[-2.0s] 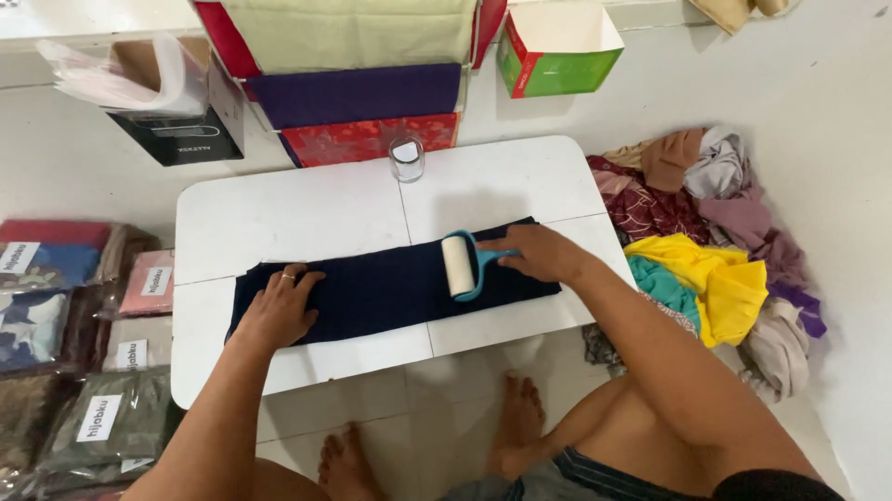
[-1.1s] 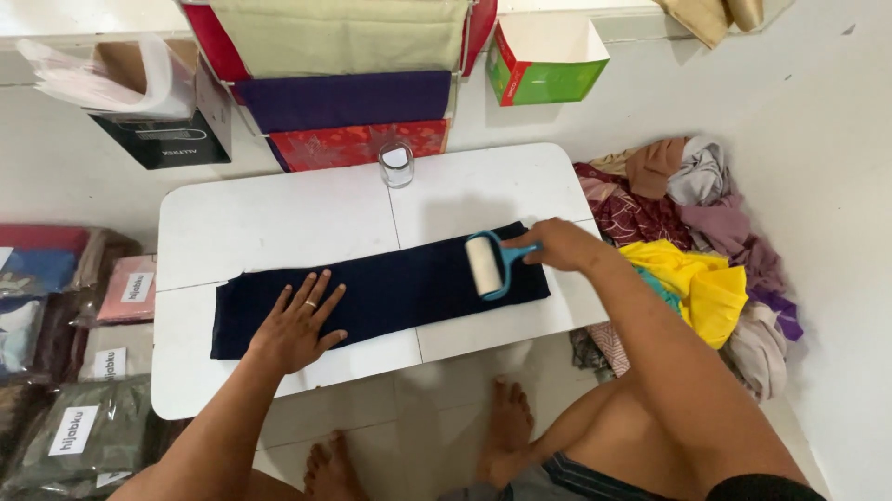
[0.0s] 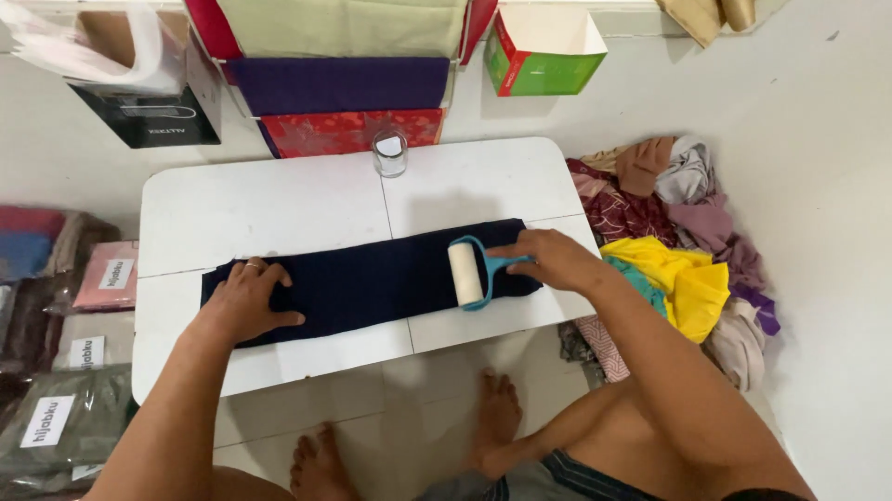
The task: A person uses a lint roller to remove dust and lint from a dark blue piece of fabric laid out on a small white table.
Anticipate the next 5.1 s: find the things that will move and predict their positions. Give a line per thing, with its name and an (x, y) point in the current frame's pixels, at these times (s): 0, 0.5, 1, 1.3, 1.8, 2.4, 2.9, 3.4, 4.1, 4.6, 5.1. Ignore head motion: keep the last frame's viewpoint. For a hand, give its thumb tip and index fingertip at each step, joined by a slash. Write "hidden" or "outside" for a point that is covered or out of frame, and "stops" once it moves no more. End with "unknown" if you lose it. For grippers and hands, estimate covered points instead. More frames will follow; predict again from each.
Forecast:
lint roller with blue handle: (478, 270) (541, 226) (545, 247) (467, 244) (294, 271) (227, 286) (199, 291) (288, 306) (545, 251) (568, 21) (558, 62)
left hand: (301, 321)/(286, 288) (275, 329)/(263, 285) (244, 299)/(232, 276) (227, 289)/(211, 272) (198, 276)/(180, 259) (195, 271)/(183, 252) (183, 264)/(175, 242) (233, 302)/(249, 288) (266, 316)/(254, 301) (285, 297)/(280, 274) (261, 283)/(261, 258)
right hand: (510, 267)/(488, 252) (573, 235)/(558, 220) (568, 241)/(553, 229) (496, 243)/(476, 228) (313, 262)/(296, 253) (242, 277)/(224, 265) (229, 288)/(206, 273) (328, 301)/(301, 287) (572, 253)/(553, 235) (590, 42)/(604, 13) (551, 150)/(567, 143)

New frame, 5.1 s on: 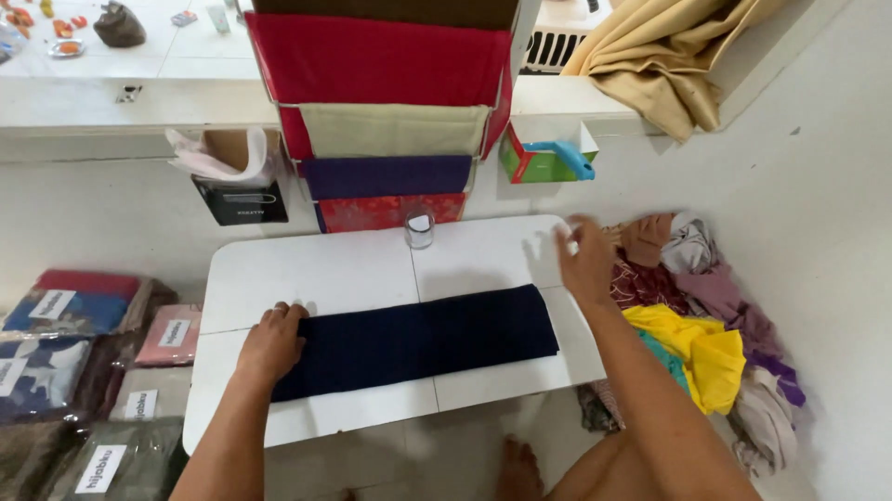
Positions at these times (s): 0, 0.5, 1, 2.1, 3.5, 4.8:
lint roller with blue handle: (557, 154) (557, 154) (557, 154) (557, 154) (434, 313) (549, 303)
left hand: (301, 341)/(303, 319) (294, 347)/(307, 318) (286, 336)/(289, 324) (286, 389)/(296, 344) (308, 360)/(315, 344) (294, 375)/(295, 364)
right hand: (557, 226)/(570, 220) (509, 310)/(509, 301) (527, 309)/(525, 295) (489, 333)/(495, 298) (454, 309)/(443, 299) (572, 304)/(552, 283)

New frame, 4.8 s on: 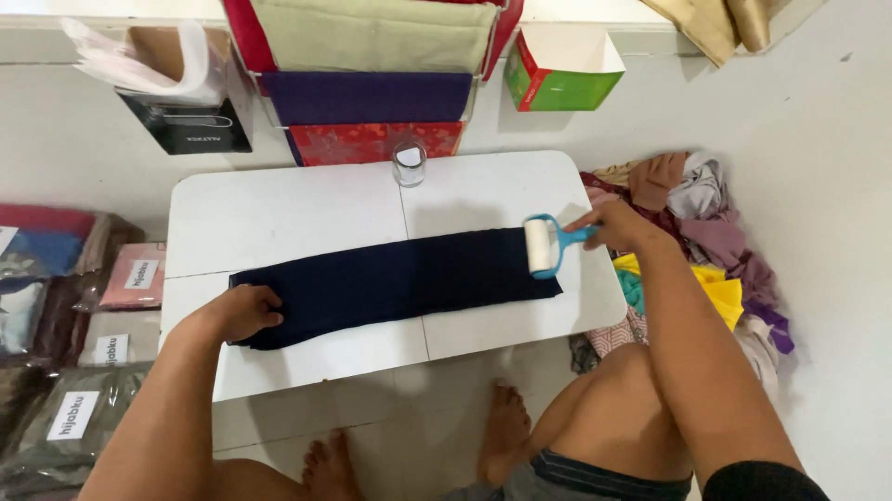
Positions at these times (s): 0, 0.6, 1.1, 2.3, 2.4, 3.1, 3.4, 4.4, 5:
lint roller with blue handle: (551, 244) (420, 281) (557, 262) (271, 302) (280, 302) (360, 254) (361, 256) (367, 268) (545, 244)
left hand: (275, 316)/(276, 304) (268, 337)/(275, 330) (268, 342)/(275, 330) (222, 305)/(226, 291) (221, 303)/(223, 289) (219, 294)/(218, 275) (221, 294)/(218, 274) (262, 310)/(256, 284) (238, 298)/(250, 279)
right hand: (575, 246)/(555, 223) (455, 283)/(433, 268) (595, 268)/(574, 246) (301, 305)/(274, 294) (301, 300)/(279, 290) (376, 245)/(358, 237) (380, 252)/(359, 243) (406, 263)/(386, 256) (595, 236)/(558, 229)

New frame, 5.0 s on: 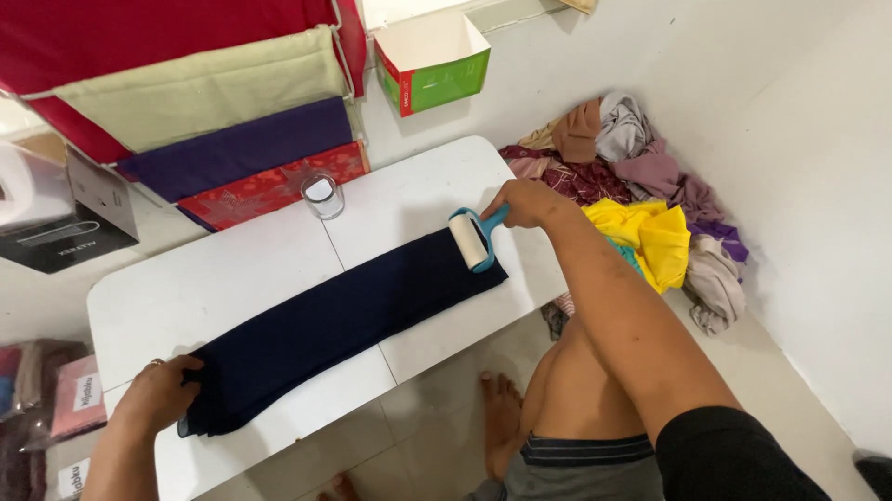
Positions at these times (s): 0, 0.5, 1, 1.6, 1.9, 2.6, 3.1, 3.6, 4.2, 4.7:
lint roller with blue handle: (478, 237) (387, 281) (493, 237) (454, 231) (477, 264) (287, 351) (231, 335) (234, 339) (478, 231) (450, 20)
left hand: (189, 387)/(198, 363) (227, 380)/(225, 367) (240, 397)/(236, 374) (244, 409)/(246, 398) (239, 408)/(241, 398) (201, 385)/(197, 376) (173, 374)/(173, 357) (214, 388)/(203, 366) (244, 378)/(225, 358) (291, 347)/(284, 338)
right hand: (517, 217)/(482, 220) (420, 270)/(392, 264) (528, 230)/(502, 217) (479, 232)/(475, 217) (489, 243)/(487, 235) (325, 336)/(302, 331) (258, 313)/(236, 314) (281, 321)/(246, 320) (506, 223)/(482, 216) (483, 44)/(485, 6)

